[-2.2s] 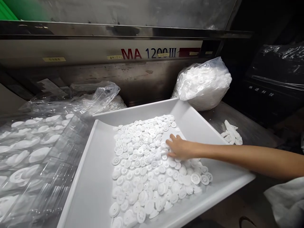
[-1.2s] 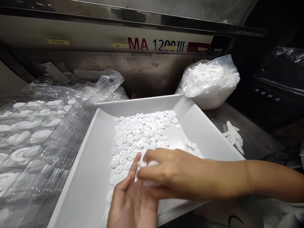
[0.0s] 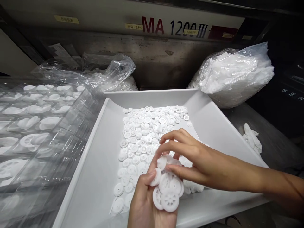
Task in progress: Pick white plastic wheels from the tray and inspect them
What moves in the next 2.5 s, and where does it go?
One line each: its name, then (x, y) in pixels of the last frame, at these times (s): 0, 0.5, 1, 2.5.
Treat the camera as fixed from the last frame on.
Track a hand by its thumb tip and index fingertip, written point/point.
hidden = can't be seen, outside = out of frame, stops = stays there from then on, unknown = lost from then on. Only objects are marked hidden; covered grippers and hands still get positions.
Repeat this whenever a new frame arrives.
left hand: (157, 166)/(158, 148) (161, 167)/(161, 148) (160, 171)/(159, 145) (151, 169)/(159, 147)
right hand: (169, 170)/(160, 159) (167, 154)/(168, 146) (171, 171)/(170, 161) (175, 161)/(170, 148)

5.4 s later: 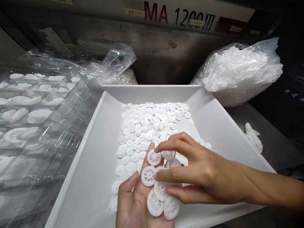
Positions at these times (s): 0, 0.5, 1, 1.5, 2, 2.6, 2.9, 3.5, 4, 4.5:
handful of white plastic wheels: hidden (162, 183) (162, 185) (163, 186) (164, 185) (165, 185) (166, 184) (158, 186) (149, 180) (148, 179)
white plastic spoked wheel: hidden hidden hidden hidden hidden hidden hidden (173, 168) (162, 162) (161, 162)
right hand: (170, 193)/(157, 180) (171, 196)/(162, 176) (170, 202)/(159, 185) (172, 197)/(164, 187) (177, 189)/(176, 188) (171, 193)/(166, 185) (164, 199)/(160, 193) (170, 193)/(160, 174) (178, 201)/(162, 179) (180, 182)/(185, 175)

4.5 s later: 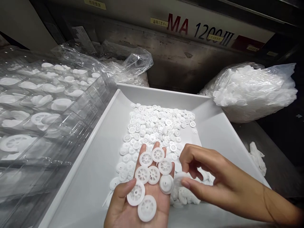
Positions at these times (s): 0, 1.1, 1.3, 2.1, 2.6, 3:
white plastic spoked wheel: (165, 167) (166, 167) (166, 167) (166, 166) (167, 166) (181, 152)
left hand: (131, 171)/(141, 142) (140, 174)/(139, 147) (134, 180)/(134, 153) (133, 179)/(138, 150) (137, 180)/(140, 150) (135, 179)/(142, 149)
right hand: (182, 190)/(188, 184) (174, 190)/(175, 188) (172, 187)/(180, 189) (166, 189)/(182, 193) (168, 168)/(170, 168) (177, 148)/(187, 155)

